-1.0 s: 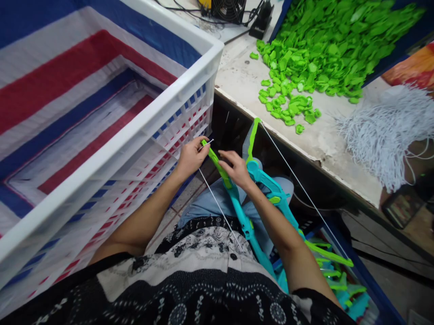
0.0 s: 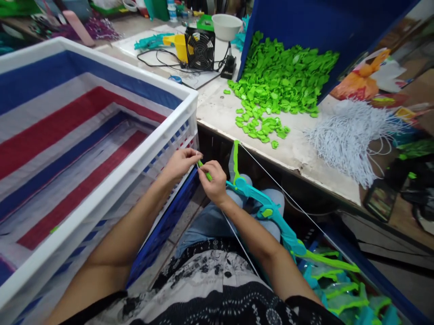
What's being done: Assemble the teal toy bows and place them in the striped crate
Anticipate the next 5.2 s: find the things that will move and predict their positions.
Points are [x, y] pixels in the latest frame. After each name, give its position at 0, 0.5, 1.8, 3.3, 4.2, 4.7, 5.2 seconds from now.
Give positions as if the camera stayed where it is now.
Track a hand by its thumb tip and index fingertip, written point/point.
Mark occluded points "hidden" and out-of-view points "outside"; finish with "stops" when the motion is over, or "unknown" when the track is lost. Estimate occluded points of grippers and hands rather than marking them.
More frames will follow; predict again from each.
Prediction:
teal toy bow with string: [234, 212] [239, 221] [244, 238] [255, 231] [250, 232] [129, 199] outside
teal toy bow with string: [269, 211] [269, 211] [269, 211] [268, 201] [262, 234] [134, 199] outside
left hand: [204, 155]/[202, 157] [205, 161]/[201, 161] [203, 174]/[203, 174] [257, 207]/[265, 189] [232, 231]/[248, 211] unknown
right hand: [199, 171]/[198, 174] [204, 159]/[199, 158] [221, 168]/[218, 169] [297, 254]/[293, 248] [346, 310]/[340, 302] [349, 241]/[347, 236] [154, 126]/[146, 117]

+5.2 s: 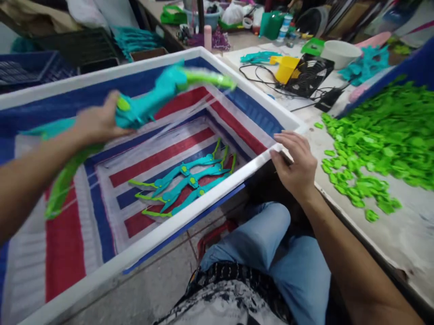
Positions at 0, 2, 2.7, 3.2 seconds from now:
teal toy bow with string: [128, 114] [357, 36] [313, 112] [331, 125]
left hand: [141, 142]/[124, 105] outside outside/[383, 139] outside
right hand: [271, 154]/[268, 142] [429, 168]/outside [355, 227]/[382, 185] [372, 277]/[365, 204]

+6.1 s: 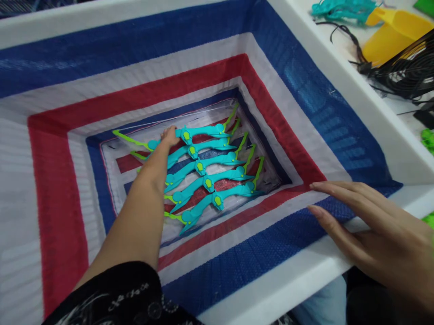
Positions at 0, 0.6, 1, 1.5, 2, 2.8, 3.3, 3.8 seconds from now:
left hand: [181, 138]/[175, 130] [190, 141]/[182, 134] [192, 141]/[182, 134] unknown
right hand: [313, 207]/[312, 187] [313, 208]/[310, 189] [313, 206]/[312, 189] [352, 204]/[329, 172] outside outside outside outside

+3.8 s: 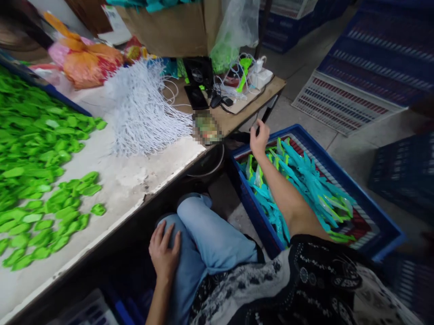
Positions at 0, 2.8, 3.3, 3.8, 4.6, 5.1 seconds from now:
teal toy bow with green tips: hidden hidden hidden [145, 293] [164, 256] [159, 256]
bunch of unstrung teal toy bows: hidden hidden hidden [178, 264] [198, 285] [198, 285]
left hand: [177, 232]/[173, 225] [165, 247]/[160, 237] [102, 298]/[104, 265] unknown

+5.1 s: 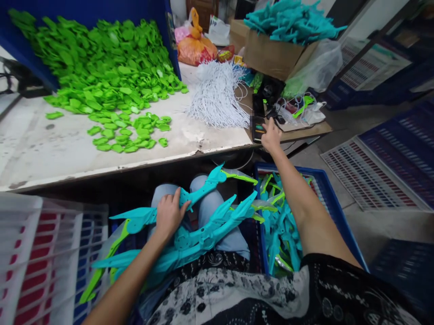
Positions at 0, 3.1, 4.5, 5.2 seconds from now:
small green plastic cap: hidden [236, 98] [187, 194] [183, 189]
left hand: [188, 200]/[178, 188] [183, 191]/[177, 184] [188, 186]/[188, 188] [185, 192]/[182, 183]
right hand: [265, 136]/[269, 117] [237, 95]/[234, 98] [187, 197]/[184, 196] [184, 187]/[181, 181]

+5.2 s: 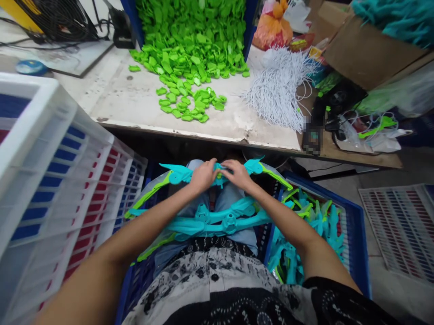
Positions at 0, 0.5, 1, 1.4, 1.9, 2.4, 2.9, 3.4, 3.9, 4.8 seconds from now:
teal toy bow with green tips: [217, 173] [221, 177] [227, 175] [226, 181] [225, 179] [225, 180] [225, 180] [223, 179] [215, 176] [218, 175]
small green plastic cap: hidden [223, 103] [226, 142] [229, 178] [226, 181] [228, 181] [225, 184] [221, 189] hidden hidden
left hand: [220, 173]/[218, 164] [221, 181]/[224, 172] [229, 176]/[225, 176] [231, 174]/[225, 180] [231, 179]/[226, 180] [232, 174]/[225, 180] [230, 181]/[222, 178] [228, 185]/[222, 178] [214, 186]/[222, 178] [250, 195]/[249, 190]
right hand: [221, 168]/[219, 162] [226, 108]/[225, 106] unknown

